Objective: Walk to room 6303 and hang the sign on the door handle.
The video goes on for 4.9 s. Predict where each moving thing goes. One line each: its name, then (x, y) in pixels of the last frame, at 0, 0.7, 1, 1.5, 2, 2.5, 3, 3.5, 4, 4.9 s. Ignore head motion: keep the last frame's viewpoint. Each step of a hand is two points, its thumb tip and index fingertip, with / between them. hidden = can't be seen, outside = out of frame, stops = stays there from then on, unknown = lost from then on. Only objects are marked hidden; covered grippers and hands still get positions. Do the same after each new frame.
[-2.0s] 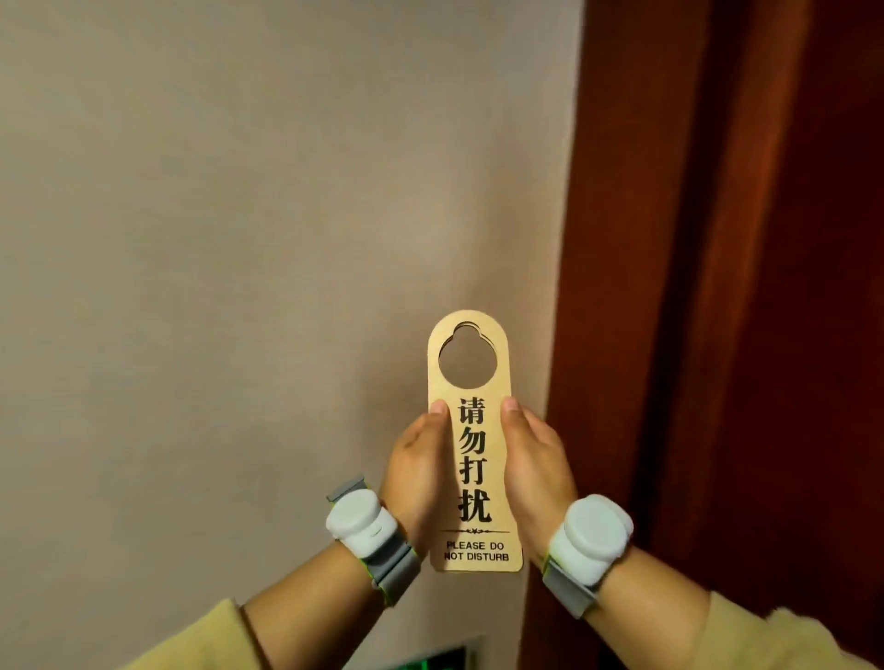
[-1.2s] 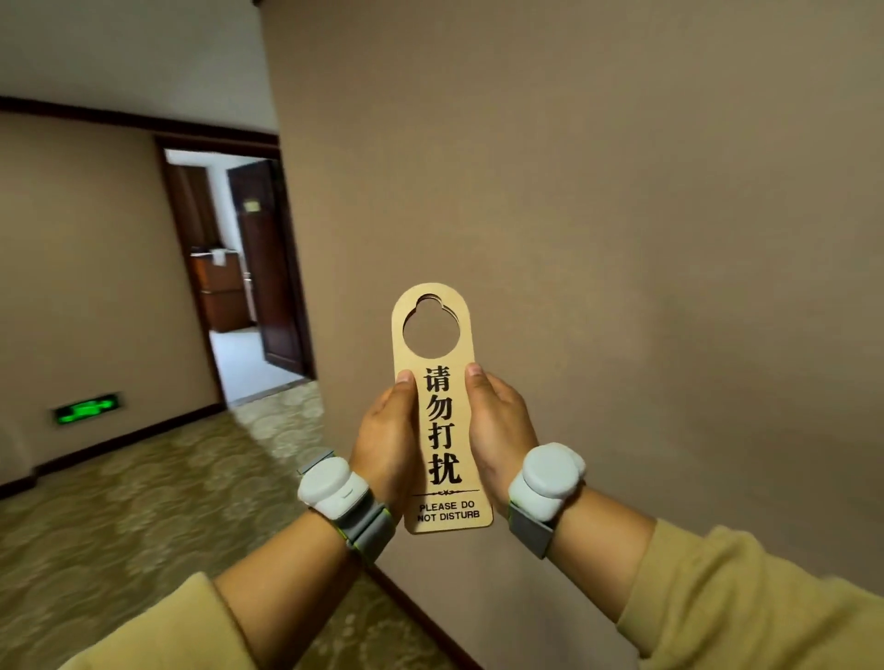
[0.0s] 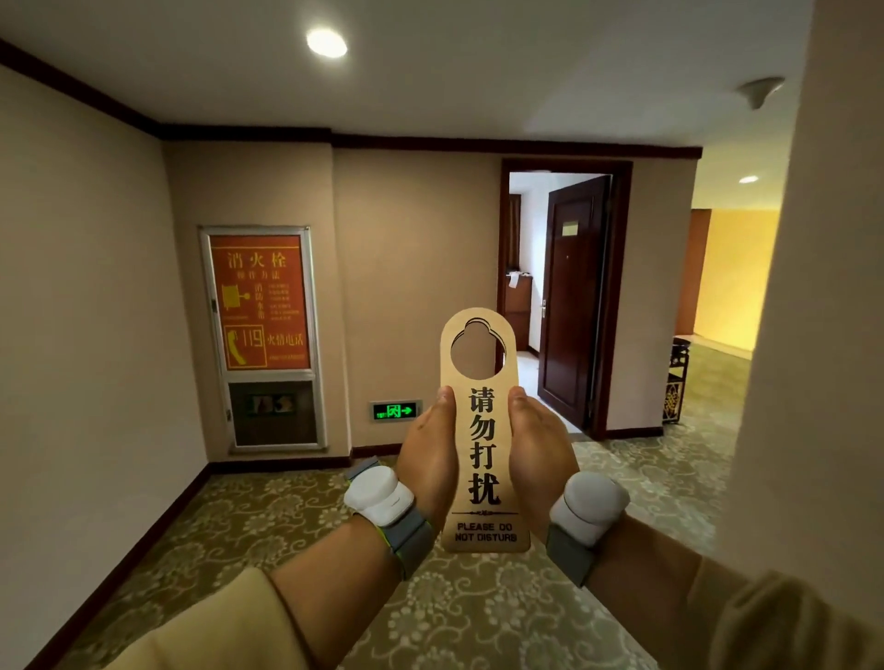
wooden do-not-disturb door sign: (482, 432) (502, 336) (533, 323) (608, 311) (677, 301) (768, 300) outside outside outside hidden
left hand: (441, 383)/(479, 415) (486, 314)/(500, 323) (522, 307)/(529, 316) (599, 297)/(602, 306) (669, 288)/(667, 295) (760, 286)/(765, 294) outside outside outside unknown
right hand: (517, 386)/(485, 409) (518, 312)/(506, 324) (544, 305)/(536, 314) (615, 294)/(605, 301) (683, 286)/(678, 292) (772, 285)/(774, 291) outside outside outside unknown

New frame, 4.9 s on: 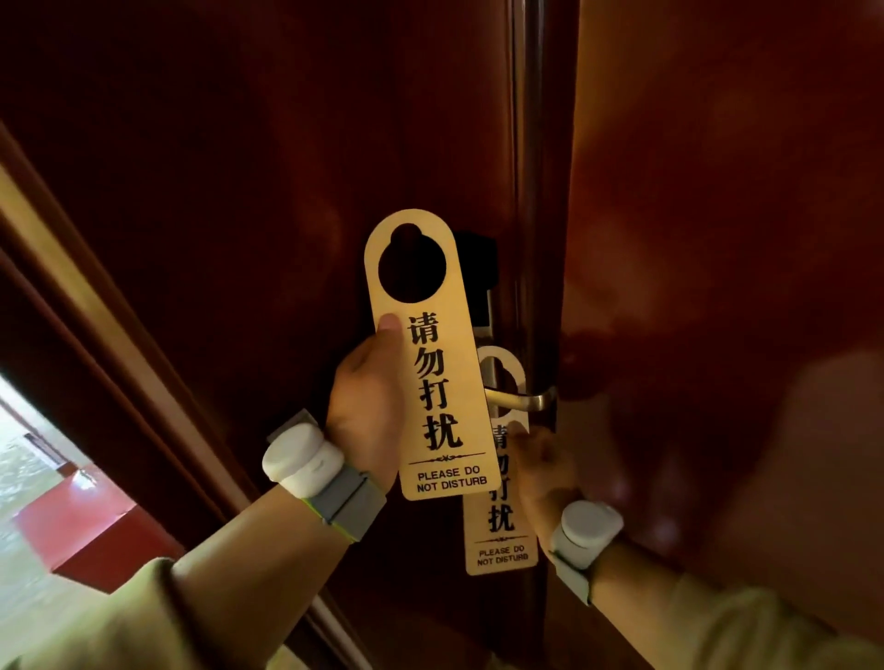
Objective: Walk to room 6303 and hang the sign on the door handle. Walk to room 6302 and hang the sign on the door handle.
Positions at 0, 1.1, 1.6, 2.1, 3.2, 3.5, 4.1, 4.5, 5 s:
wooden do-not-disturb door sign: hidden hidden hidden (412, 360) (335, 208) (16, 209) hidden hidden hidden

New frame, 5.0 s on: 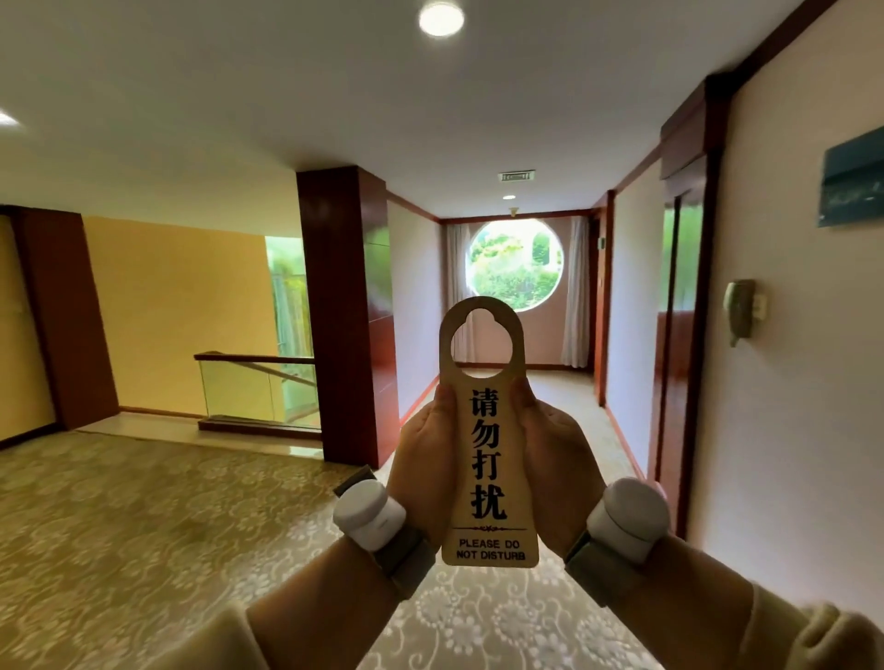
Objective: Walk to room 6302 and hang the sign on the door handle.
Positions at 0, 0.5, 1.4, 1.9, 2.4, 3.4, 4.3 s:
wooden do-not-disturb door sign: (486, 434) (452, 337) (492, 302) (493, 294) (500, 294) (511, 281) (533, 282)
left hand: (447, 386)/(474, 420) (432, 314)/(448, 330) (482, 289)/(492, 298) (486, 286)/(492, 293) (494, 287)/(499, 292) (507, 276)/(511, 280) (530, 278)/(533, 280)
right hand: (506, 390)/(489, 420) (465, 313)/(455, 330) (498, 288)/(491, 298) (498, 285)/(493, 291) (504, 285)/(500, 289) (514, 275)/(511, 279) (536, 277)/(533, 280)

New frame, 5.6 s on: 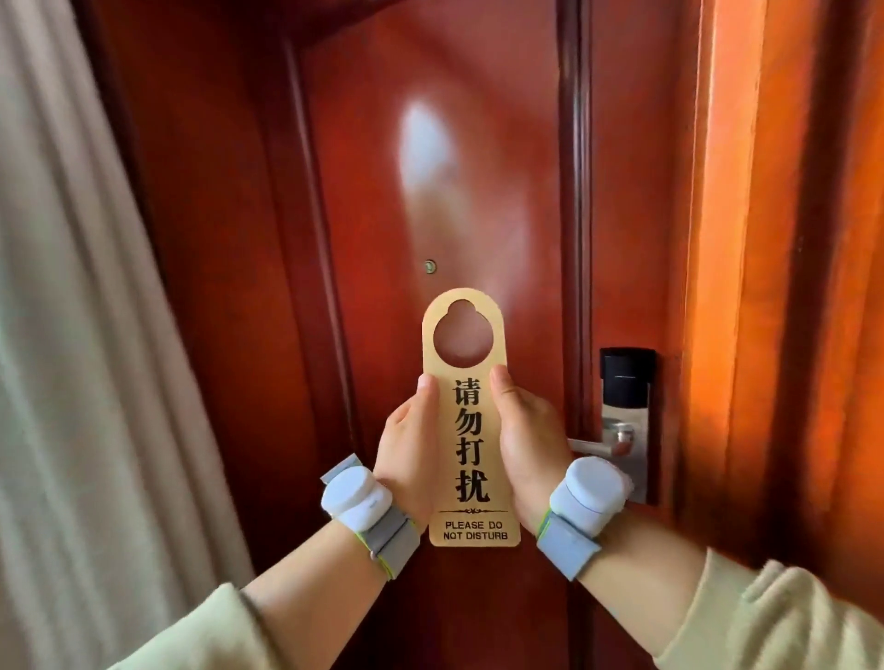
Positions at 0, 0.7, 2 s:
wooden do-not-disturb door sign: (468, 420) (527, 423) (602, 478)
left hand: (435, 374)/(469, 407) (520, 401)/(522, 424) (606, 470)/(599, 498)
right hand: (493, 363)/(472, 409) (545, 393)/(529, 403) (624, 432)/(617, 445)

